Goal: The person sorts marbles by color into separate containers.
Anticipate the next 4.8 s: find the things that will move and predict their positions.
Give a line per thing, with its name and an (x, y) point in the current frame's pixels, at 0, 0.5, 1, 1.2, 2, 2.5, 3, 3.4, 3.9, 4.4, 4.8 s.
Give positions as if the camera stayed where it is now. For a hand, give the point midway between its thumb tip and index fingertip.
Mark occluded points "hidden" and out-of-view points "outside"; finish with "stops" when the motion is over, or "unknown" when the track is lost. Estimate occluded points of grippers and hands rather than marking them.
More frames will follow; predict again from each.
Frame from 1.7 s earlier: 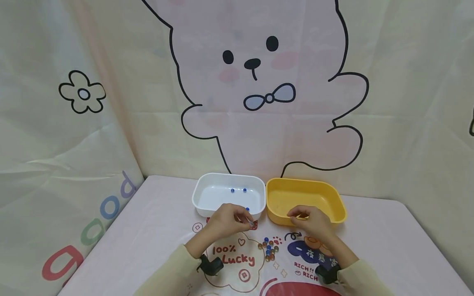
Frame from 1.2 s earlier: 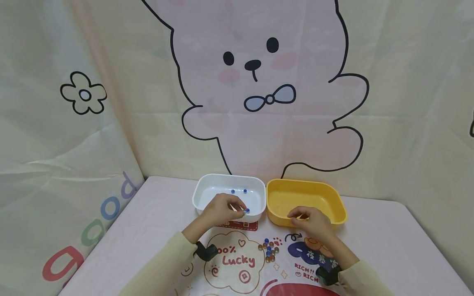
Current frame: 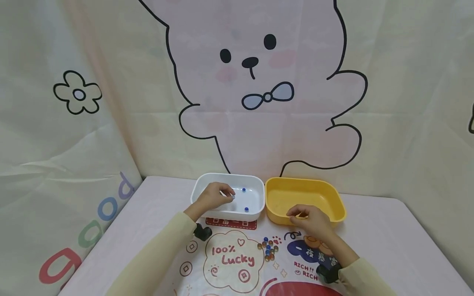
blue marble: (233, 196) (232, 195) (229, 197) (227, 199) hidden hidden hidden hidden (214, 192) stops
left hand: (237, 198) (236, 199) (233, 201) (231, 202) (230, 198) (227, 196) (229, 201) (240, 206) (259, 222) (269, 236) (271, 241)

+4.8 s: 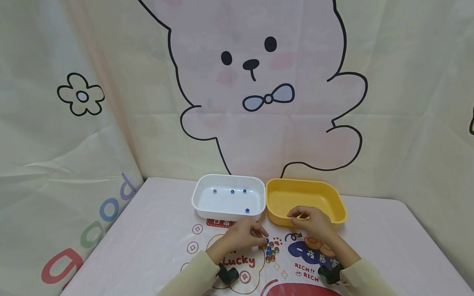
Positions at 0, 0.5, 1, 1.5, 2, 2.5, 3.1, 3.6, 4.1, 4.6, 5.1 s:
blue marble: (267, 240) (267, 240) (267, 240) hidden hidden hidden hidden hidden (262, 228) (256, 219) (247, 207)
left hand: (271, 242) (272, 242) (271, 243) (272, 244) (274, 246) (274, 245) (273, 244) (271, 241) (267, 232) (260, 222) (251, 209)

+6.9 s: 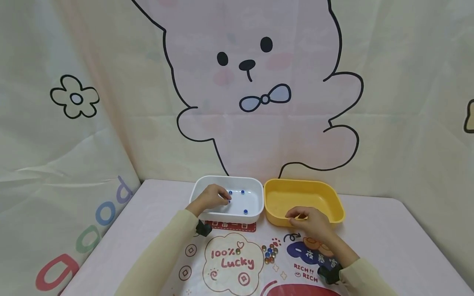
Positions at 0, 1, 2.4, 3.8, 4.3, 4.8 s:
blue marble: (230, 201) (227, 201) (208, 203) stops
left hand: (232, 203) (233, 204) (252, 215) (270, 253) (270, 258) (270, 258)

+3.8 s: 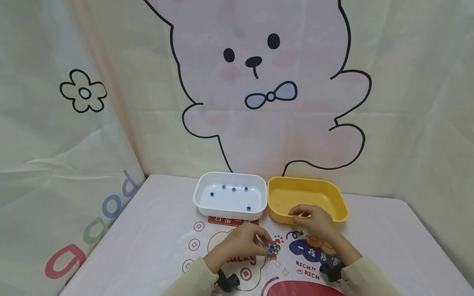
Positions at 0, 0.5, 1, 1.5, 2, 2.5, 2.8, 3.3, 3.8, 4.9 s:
blue marble: (270, 251) (270, 251) (271, 251) (270, 250) (270, 250) (267, 245) (266, 241) (261, 228) (254, 216) (241, 200)
left hand: (273, 250) (273, 255) (273, 255) (274, 254) (273, 254) (271, 249) (269, 243) (265, 230) (258, 217) (245, 203)

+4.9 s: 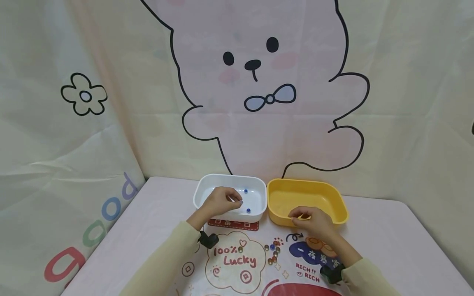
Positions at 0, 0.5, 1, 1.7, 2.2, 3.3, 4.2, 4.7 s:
blue marble: (241, 202) (238, 201) (237, 202) (235, 204) (233, 206) (251, 207) hidden hidden
left hand: (245, 204) (242, 204) (241, 204) (238, 205) (237, 207) (237, 200) (255, 219) (267, 232)

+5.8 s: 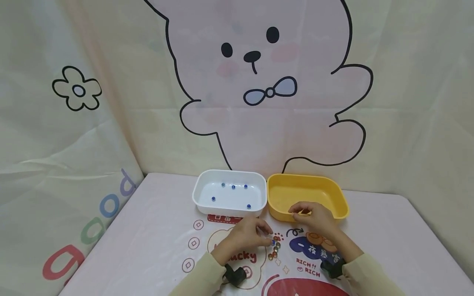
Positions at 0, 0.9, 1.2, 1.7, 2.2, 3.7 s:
blue marble: (273, 243) (273, 242) (274, 242) (273, 242) (274, 241) (270, 230)

